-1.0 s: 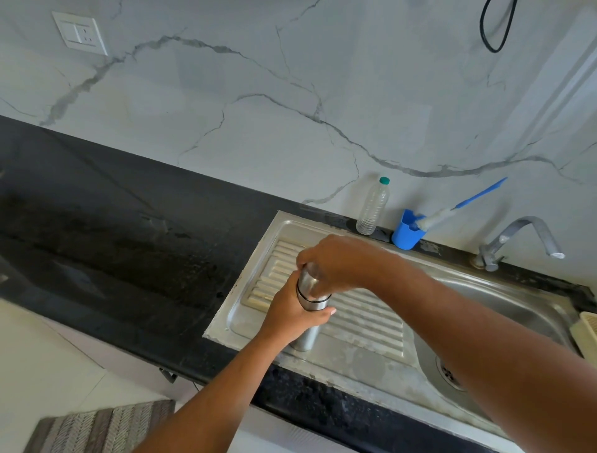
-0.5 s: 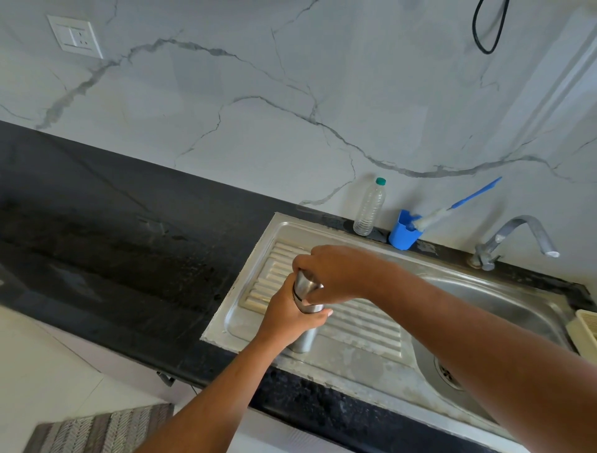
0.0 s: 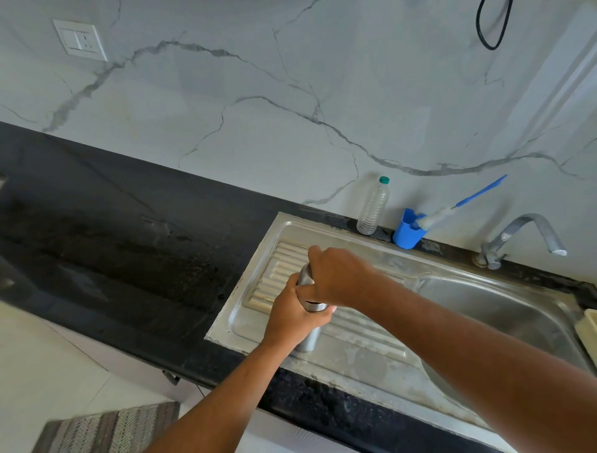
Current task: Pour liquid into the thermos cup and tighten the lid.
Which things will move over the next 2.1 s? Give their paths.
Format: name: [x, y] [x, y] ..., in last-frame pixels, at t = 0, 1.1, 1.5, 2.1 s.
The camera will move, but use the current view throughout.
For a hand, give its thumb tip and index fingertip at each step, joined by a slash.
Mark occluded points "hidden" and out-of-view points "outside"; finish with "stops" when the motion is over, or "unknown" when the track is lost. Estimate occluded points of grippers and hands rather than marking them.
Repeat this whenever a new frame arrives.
stainless steel thermos body: [309, 326] [324, 258] [329, 244] [329, 247]
steel thermos lid: [311, 282] [328, 221] [337, 207] [334, 211]
left hand: [336, 309]/[317, 278] [332, 267]/[325, 239] [339, 247]/[331, 222] [336, 251]/[328, 223]
right hand: [298, 286]/[316, 265] [328, 261]/[328, 240] [334, 242]/[334, 225] [332, 246]/[335, 228]

